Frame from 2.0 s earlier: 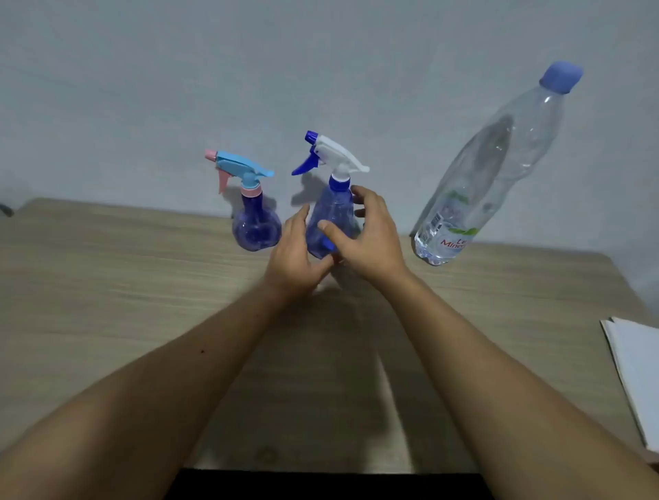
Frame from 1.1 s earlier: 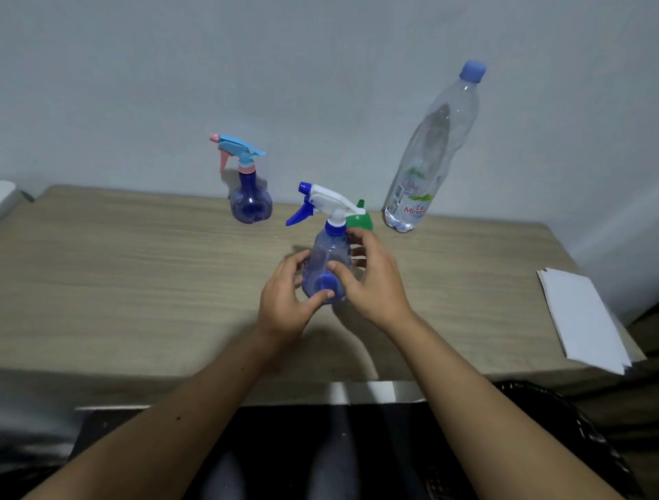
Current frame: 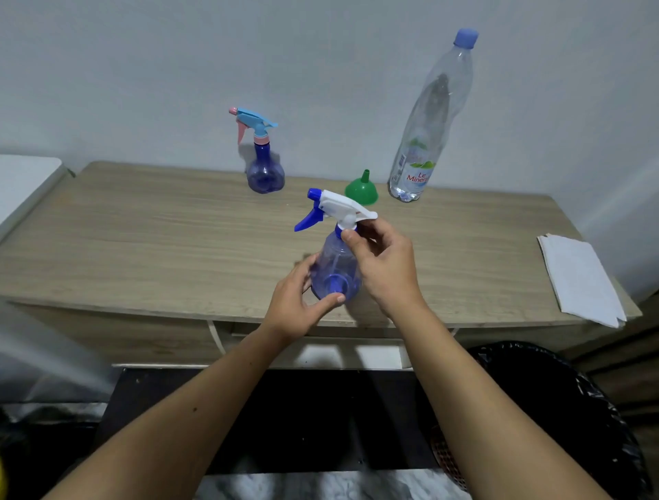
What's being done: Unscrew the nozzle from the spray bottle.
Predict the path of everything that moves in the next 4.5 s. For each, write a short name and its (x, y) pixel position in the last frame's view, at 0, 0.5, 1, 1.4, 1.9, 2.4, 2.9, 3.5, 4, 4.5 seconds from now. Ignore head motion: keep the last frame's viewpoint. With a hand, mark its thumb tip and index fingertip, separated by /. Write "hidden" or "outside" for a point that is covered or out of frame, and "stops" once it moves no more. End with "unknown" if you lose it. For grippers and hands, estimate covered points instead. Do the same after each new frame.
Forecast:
white and blue spray nozzle: (340, 208) (335, 209) (344, 210) (350, 216) (350, 218) (353, 218) (355, 216) (352, 215) (367, 201) (452, 125)
right hand: (348, 234)/(349, 221) (340, 234)/(340, 224) (330, 234)/(349, 227) (350, 237)/(344, 226) (337, 243)/(353, 218) (341, 241)/(353, 218) (350, 244)/(355, 220) (340, 241)/(353, 221) (347, 227)/(366, 208) (422, 147)/(457, 137)

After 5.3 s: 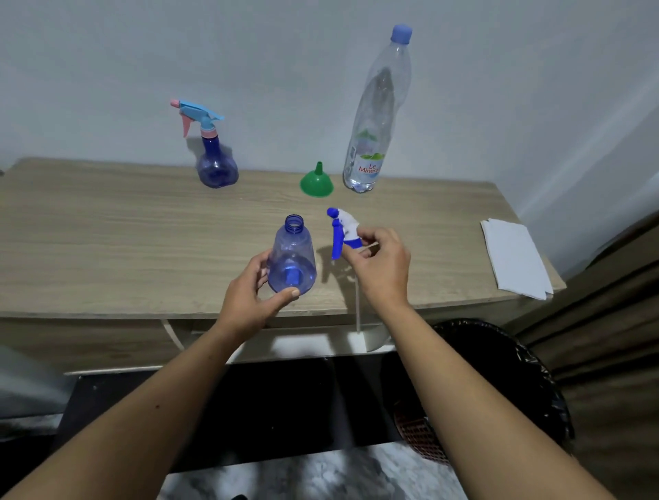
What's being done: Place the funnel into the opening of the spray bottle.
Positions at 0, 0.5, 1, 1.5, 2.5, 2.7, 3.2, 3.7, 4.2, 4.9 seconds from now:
white and blue spray nozzle: (345, 226) (337, 253) stops
green plastic funnel: (316, 182) (316, 182) (316, 182) (316, 182) (316, 184) (321, 185) (338, 190) (322, 200) (305, 198) (295, 198)
right hand: (342, 248)/(356, 237) (338, 263)/(350, 261) (337, 263)/(352, 260) (318, 201)/(336, 195) (307, 190)/(326, 176) (311, 193)/(328, 174) (325, 209)/(334, 176) (313, 226)/(311, 176) (293, 230)/(284, 169) (285, 233)/(290, 162)

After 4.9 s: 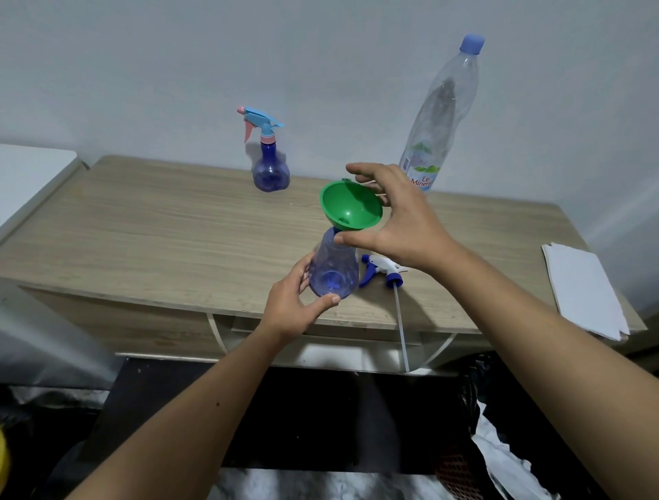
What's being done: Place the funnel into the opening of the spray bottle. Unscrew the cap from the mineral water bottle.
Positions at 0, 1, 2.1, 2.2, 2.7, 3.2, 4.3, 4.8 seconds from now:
clear mineral water bottle: (440, 121) (440, 121) (446, 117) (450, 119) (503, 154) (529, 246) (492, 231) (491, 229)
light blue bottle cap: (472, 44) (472, 44) (476, 45) (481, 47) (561, 58) (621, 155) (607, 134) (607, 134)
left hand: (340, 298)/(320, 252) (425, 295)/(402, 260) (441, 179)/(412, 158) (449, 179)/(415, 159) (485, 236)/(446, 205) (497, 328)/(450, 269) (467, 306)/(445, 261) (463, 299)/(445, 258)
right hand: (338, 240)/(349, 169) (428, 230)/(450, 175) (431, 131)/(462, 102) (434, 132)/(467, 102) (478, 173)/(522, 134) (499, 262)/(550, 217) (556, 137)/(583, 136) (555, 132)/(576, 135)

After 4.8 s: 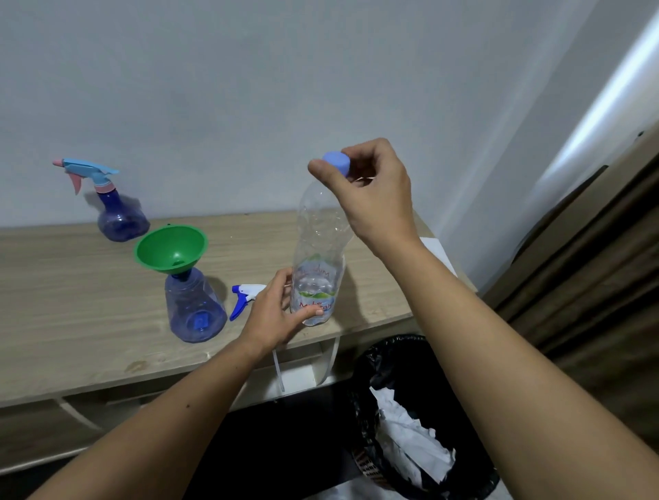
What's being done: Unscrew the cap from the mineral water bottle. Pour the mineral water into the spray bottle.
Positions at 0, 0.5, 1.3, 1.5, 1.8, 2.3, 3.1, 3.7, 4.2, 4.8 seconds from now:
clear mineral water bottle: (322, 242) (323, 242) (323, 239) (322, 238) (322, 235) (323, 231) (324, 239) (305, 234) (284, 231) (281, 232)
light blue bottle cap: (336, 163) (335, 158) (353, 135) (387, 154) (375, 258) (360, 311) hidden hidden hidden (338, 316)
left hand: (322, 308)/(303, 273) (323, 309)/(304, 271) (324, 308)/(304, 271) (323, 309)/(304, 271) (323, 309)/(303, 275) (324, 309)/(303, 275) (310, 326)/(279, 282) (202, 319)/(150, 281) (206, 310)/(183, 279) (204, 310)/(182, 279)
right hand: (317, 161)/(340, 160) (312, 160)/(332, 151) (350, 151)/(356, 131) (383, 169)/(393, 149) (373, 269)/(377, 252) (356, 320)/(360, 303) (301, 278)/(343, 239) (282, 248)/(320, 238) (263, 239)/(298, 220) (274, 258)/(280, 211)

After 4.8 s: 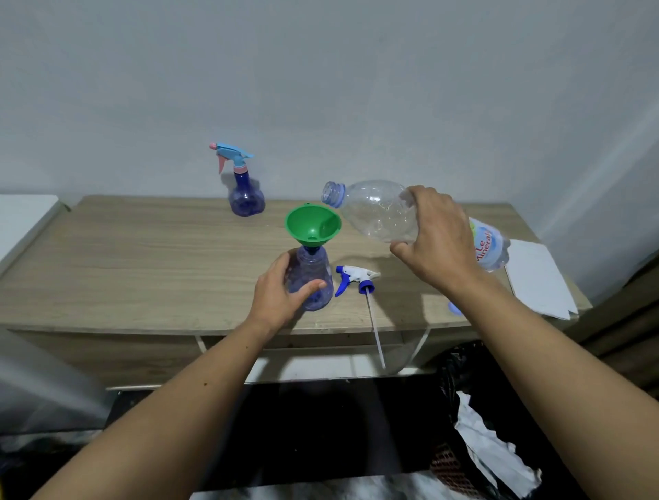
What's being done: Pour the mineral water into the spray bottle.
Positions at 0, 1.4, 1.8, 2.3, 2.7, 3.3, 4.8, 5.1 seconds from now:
clear mineral water bottle: (414, 219) (429, 210) (433, 206) (433, 211) (416, 221) (412, 224) (445, 211) (445, 211)
right hand: (396, 243)/(407, 200) (414, 230)/(400, 184) (418, 227)/(402, 182) (414, 231)/(405, 182) (396, 244)/(406, 191) (393, 241)/(420, 205) (373, 230)/(393, 211) (328, 251)/(325, 239)

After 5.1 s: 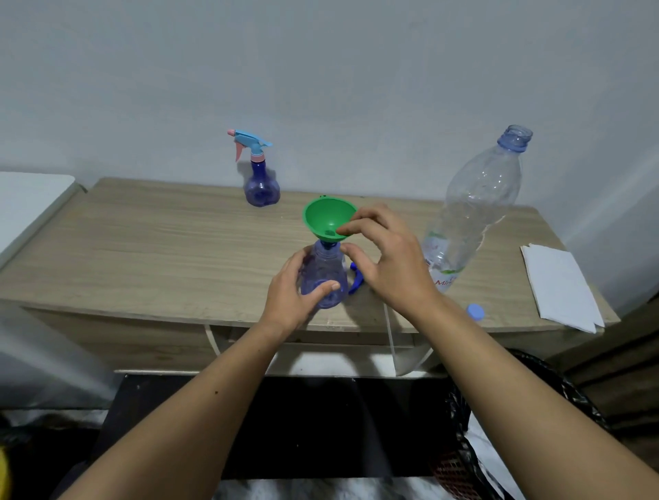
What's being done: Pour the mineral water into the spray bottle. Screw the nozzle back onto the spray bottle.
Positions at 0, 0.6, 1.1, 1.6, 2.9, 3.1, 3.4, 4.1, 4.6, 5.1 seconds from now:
white and blue spray nozzle: (357, 272) (357, 272) (357, 272) (357, 272) (366, 269) (367, 271) (368, 245) (362, 142) (356, 73) (325, 166)
green plastic funnel: (331, 219) (337, 210) (358, 205) (354, 232) stops
right hand: (347, 245)/(344, 233) (353, 228)/(352, 221) (377, 212)/(375, 204) (368, 242)/(367, 236) (368, 285)/(384, 276) (371, 283)/(386, 278) (373, 261)/(389, 251) (375, 184)/(381, 172) (371, 133)/(369, 124) (340, 206)/(342, 194)

